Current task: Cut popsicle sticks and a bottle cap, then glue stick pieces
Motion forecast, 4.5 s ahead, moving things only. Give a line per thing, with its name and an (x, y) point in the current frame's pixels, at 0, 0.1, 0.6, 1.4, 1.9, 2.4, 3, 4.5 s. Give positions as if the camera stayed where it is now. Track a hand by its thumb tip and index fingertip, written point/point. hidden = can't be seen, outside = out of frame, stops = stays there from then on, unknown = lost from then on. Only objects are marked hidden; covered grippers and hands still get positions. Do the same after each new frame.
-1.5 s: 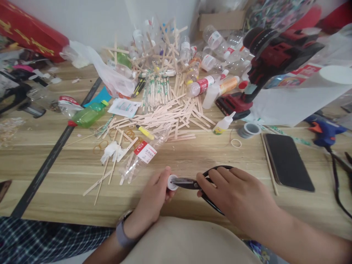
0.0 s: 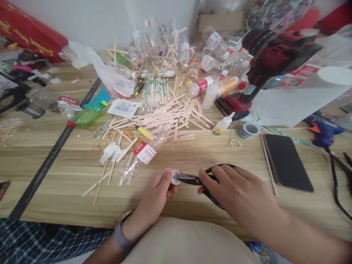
black scissors: (203, 182) (203, 182) (203, 182) (203, 185) (207, 183) (205, 185) (204, 186) (208, 188)
left hand: (172, 167)/(182, 176) (172, 166)/(182, 176) (174, 167)/(181, 178) (173, 167)/(182, 180) (166, 165)/(176, 175) (169, 166)/(177, 173) (170, 166)/(179, 175) (175, 180)/(175, 171)
right hand: (206, 182)/(204, 177) (206, 182)/(203, 177) (204, 180)/(204, 178) (205, 183)/(207, 185) (203, 183)/(209, 183) (200, 186)/(205, 182) (198, 183)/(204, 185) (204, 195)/(209, 188)

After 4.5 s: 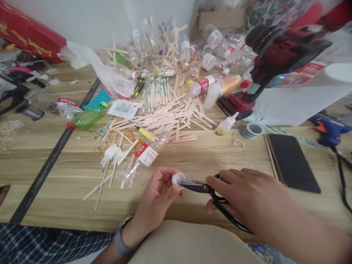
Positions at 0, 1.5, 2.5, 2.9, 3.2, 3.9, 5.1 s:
black scissors: (212, 191) (212, 193) (212, 197) (213, 195) (213, 197) (214, 198) (221, 201)
right hand: (208, 198)/(213, 191) (205, 215)/(208, 191) (202, 211)/(206, 197) (201, 212)/(205, 193) (203, 218)/(204, 194) (205, 214)/(205, 199) (204, 212)/(213, 221)

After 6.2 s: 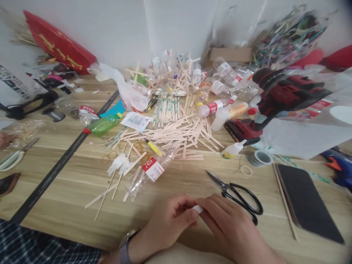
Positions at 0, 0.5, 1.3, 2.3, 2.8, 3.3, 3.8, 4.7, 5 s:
white bottle cap: (197, 210) (205, 198) hidden (244, 174) stops
black scissors: (232, 191) (232, 191) (232, 191) (232, 191) (232, 191) (232, 191) (232, 193) (243, 204) (240, 198)
wooden popsicle stick: hidden hidden hidden (209, 161) (203, 204) (205, 205) (198, 196) (194, 204) (194, 204)
clear plastic bottle with red and white label: (152, 170) (152, 170) (152, 167) (154, 154) (159, 167) (165, 174) (170, 174) (171, 145) (165, 137)
left hand: (203, 211)/(207, 213) (196, 201)/(192, 196) (155, 171)/(150, 153) (170, 163)/(170, 150) (186, 202)/(186, 208) (192, 212)/(190, 213) (186, 199)/(186, 206) (167, 153)/(170, 137) (178, 153)/(173, 138)
right hand: (203, 207)/(198, 215) (212, 196)/(206, 199) (237, 168)/(231, 166) (219, 176)/(213, 168) (217, 204)/(211, 194) (217, 198)/(218, 197) (234, 196)/(232, 194) (234, 210)/(235, 188) (228, 202)/(231, 180)

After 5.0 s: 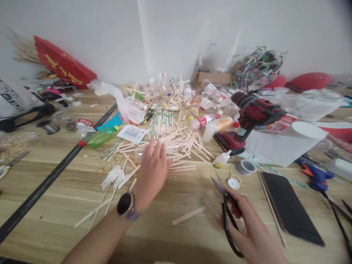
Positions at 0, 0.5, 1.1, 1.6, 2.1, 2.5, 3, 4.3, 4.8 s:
black scissors: (227, 203) (199, 219) (202, 212) (195, 213) (192, 211) (188, 212) (191, 212) (183, 218) (181, 218)
left hand: (172, 163)/(167, 149) (204, 217)/(204, 232) (191, 242)/(192, 227) (191, 245)/(192, 227) outside/(197, 255) (193, 257)/(193, 240) (197, 252)/(193, 229) (164, 248)/(170, 242) (158, 247)/(165, 243)
right hand: (219, 210)/(221, 188) (216, 214)/(204, 195) (207, 209)/(212, 212) (215, 214)/(212, 219) (207, 209)/(210, 215) (199, 207)/(202, 204) (200, 211)/(201, 200) (211, 229)/(208, 236) (214, 230)/(209, 241)

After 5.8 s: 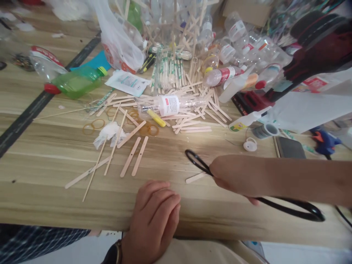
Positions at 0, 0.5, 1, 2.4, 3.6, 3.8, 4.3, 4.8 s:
black scissors: (210, 172) (208, 179) (206, 176) (215, 209) (217, 192) (220, 194) stops
wooden popsicle stick: (200, 175) (200, 175) (200, 175) (201, 181) (191, 169) (191, 169) (195, 171) (195, 171)
left hand: (173, 203)/(182, 201) (171, 203)/(181, 201) (168, 205)/(179, 201) (196, 210)/(203, 199) (192, 186)/(198, 176) (192, 185)/(197, 177) (195, 188)/(202, 179) (196, 189)/(202, 179)
right hand: (225, 181)/(238, 198) (233, 184)/(228, 191) (226, 185)/(225, 194) (226, 204)/(218, 209) (210, 196)/(201, 199) (211, 196)/(205, 203) (212, 197)/(217, 216) (210, 197)/(202, 202)

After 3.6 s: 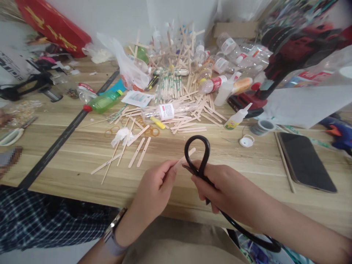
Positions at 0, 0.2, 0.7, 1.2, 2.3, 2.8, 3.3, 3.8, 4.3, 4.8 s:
black scissors: (201, 175) (202, 175) (201, 175) (202, 176) (204, 177) (205, 178) (206, 181) (201, 189) (210, 184) (214, 185)
wooden popsicle stick: (183, 159) (183, 160) (186, 160) (186, 161) (188, 162) (187, 164) (187, 167) (189, 165) (189, 167) (191, 169)
left hand: (177, 166)/(186, 162) (177, 166)/(185, 163) (179, 167)/(188, 164) (180, 168)/(189, 164) (180, 170)/(188, 168) (180, 171)/(186, 175) (182, 173)/(186, 181) (180, 180)/(187, 178) (181, 182)/(189, 183) (183, 184)/(191, 183)
right hand: (193, 176)/(189, 181) (193, 175)/(191, 184) (194, 176)/(198, 190) (193, 177)/(189, 183) (196, 179)/(199, 191) (197, 180)/(195, 190) (198, 181)/(196, 187) (200, 185)/(187, 174) (197, 180)/(193, 200) (198, 179)/(193, 199)

